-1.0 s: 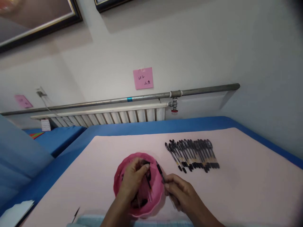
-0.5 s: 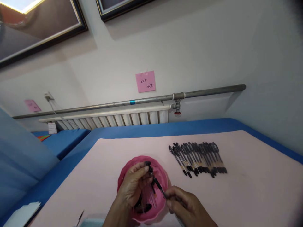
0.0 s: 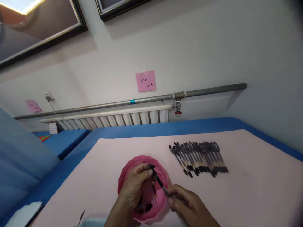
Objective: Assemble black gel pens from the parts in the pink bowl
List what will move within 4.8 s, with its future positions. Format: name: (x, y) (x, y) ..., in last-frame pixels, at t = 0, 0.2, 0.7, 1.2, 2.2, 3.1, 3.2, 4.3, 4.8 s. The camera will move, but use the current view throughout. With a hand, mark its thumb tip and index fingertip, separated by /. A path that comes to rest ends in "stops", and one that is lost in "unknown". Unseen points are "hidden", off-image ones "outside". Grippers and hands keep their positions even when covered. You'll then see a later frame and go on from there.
black gel pen body: (168, 195) (169, 193) (170, 195) (169, 195) (173, 181) (175, 183) stops
left hand: (155, 171)/(153, 167) (156, 172)/(154, 169) (158, 174)/(155, 173) (153, 168)/(151, 167) (146, 171)/(148, 171) (130, 191)/(134, 195) (127, 187)/(132, 188) (140, 166)/(142, 167) (139, 165)/(141, 164)
right hand: (169, 198)/(169, 202) (170, 199)/(168, 202) (172, 199)/(170, 202) (171, 197)/(169, 204) (175, 182)/(174, 189) (174, 184)/(176, 182) (174, 184)/(175, 182) (172, 183)/(174, 184) (172, 182)/(174, 185)

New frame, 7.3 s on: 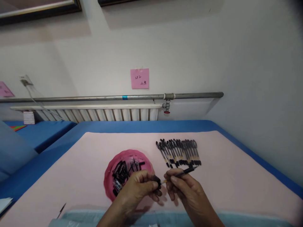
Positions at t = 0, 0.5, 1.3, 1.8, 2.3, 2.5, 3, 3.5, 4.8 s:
black gel pen body: (178, 175) (177, 174) (175, 173) (173, 174) (173, 171) stops
black pen end plug: (157, 182) (157, 183) (156, 182) (156, 182) (158, 176) stops
left hand: (161, 183)/(159, 184) (160, 182)/(158, 183) (160, 180)/(156, 183) (152, 173)/(151, 176) (135, 160)/(129, 168) (134, 159)/(129, 169) (121, 156)/(121, 160) (112, 154)/(114, 156) outside
right hand: (171, 174)/(168, 175) (171, 174)/(169, 174) (170, 173)/(168, 172) (171, 172)/(168, 172) (172, 169)/(171, 168) stops

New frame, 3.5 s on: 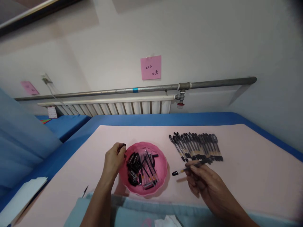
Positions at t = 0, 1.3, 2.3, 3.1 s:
white tissue: (167, 222) outside (182, 193) (185, 194)
left hand: (126, 146)/(127, 147) outside (185, 183)/(181, 190) (186, 186)/(183, 194)
right hand: (190, 164)/(187, 164) (190, 163)/(188, 163) (188, 170)/(186, 175) (186, 166)/(188, 175)

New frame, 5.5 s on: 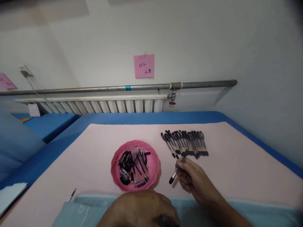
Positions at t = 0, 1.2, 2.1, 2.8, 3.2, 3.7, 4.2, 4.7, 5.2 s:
black gel pen body: (177, 170) (176, 173) (174, 173) (174, 175) (173, 175) (173, 176) stops
black pen end plug: (171, 180) (175, 191) (174, 191) (174, 192) (178, 196) (177, 196) (178, 196) (178, 196) hidden
left hand: outside (129, 167)/(129, 168) (129, 179)/(132, 180) unknown
right hand: (176, 161)/(180, 167) (170, 168)/(177, 176) (169, 168)/(175, 177) (169, 168)/(175, 176) (170, 173)/(172, 180) (169, 173)/(173, 181) (169, 174)/(173, 181) (169, 173)/(173, 181) (167, 178)/(165, 181)

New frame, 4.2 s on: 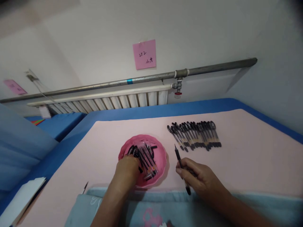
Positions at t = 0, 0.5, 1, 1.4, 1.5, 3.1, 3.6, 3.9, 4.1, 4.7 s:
black gel pen body: (182, 170) (182, 170) (180, 170) (177, 174) (176, 174) (174, 171) (171, 167) (171, 166) (171, 168) (173, 171)
small metal pen tip cone: hidden hidden (148, 153) (153, 159) (154, 159) (158, 162) (156, 158) (155, 157) (156, 159) (158, 161)
left hand: (135, 167)/(137, 166) (137, 161)/(138, 163) (151, 154)/(148, 153) (154, 158)/(153, 154) (154, 159)/(153, 156) (161, 156)/(154, 158) (158, 154)/(152, 154) (158, 152)/(152, 154) (158, 153)/(152, 155) (161, 157)/(155, 156)
right hand: (178, 168)/(182, 175) (178, 167)/(182, 175) (176, 172)/(174, 175) (174, 176)/(166, 171) (174, 177)/(165, 172) (177, 176)/(173, 171) unknown

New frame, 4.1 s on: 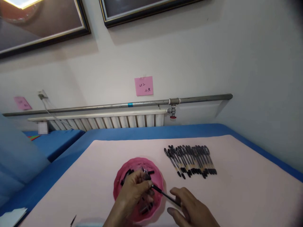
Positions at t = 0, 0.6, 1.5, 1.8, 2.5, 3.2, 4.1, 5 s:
black gel pen body: (167, 196) (169, 200) (180, 195) (179, 195) (176, 193) (166, 199) (182, 161) hidden
small metal pen tip cone: (152, 185) (154, 187) (163, 169) (163, 170) (161, 172) hidden hidden hidden
clear and black pen cap: hidden hidden hidden (145, 202) (144, 184) (145, 172) (175, 151) hidden
left hand: (154, 178)/(149, 180) (157, 183)/(152, 182) (143, 206)/(147, 206) (142, 206)/(144, 208) (144, 193)/(145, 189) (147, 170)/(142, 170) (147, 170)/(147, 169) (126, 169)/(127, 172)
right hand: (173, 203)/(169, 198) (172, 204)/(172, 209) (176, 188)/(175, 193) (175, 189)/(175, 194) (174, 192)/(172, 195) (169, 204)/(167, 208) (186, 165)/(185, 166) (172, 192)/(168, 196)

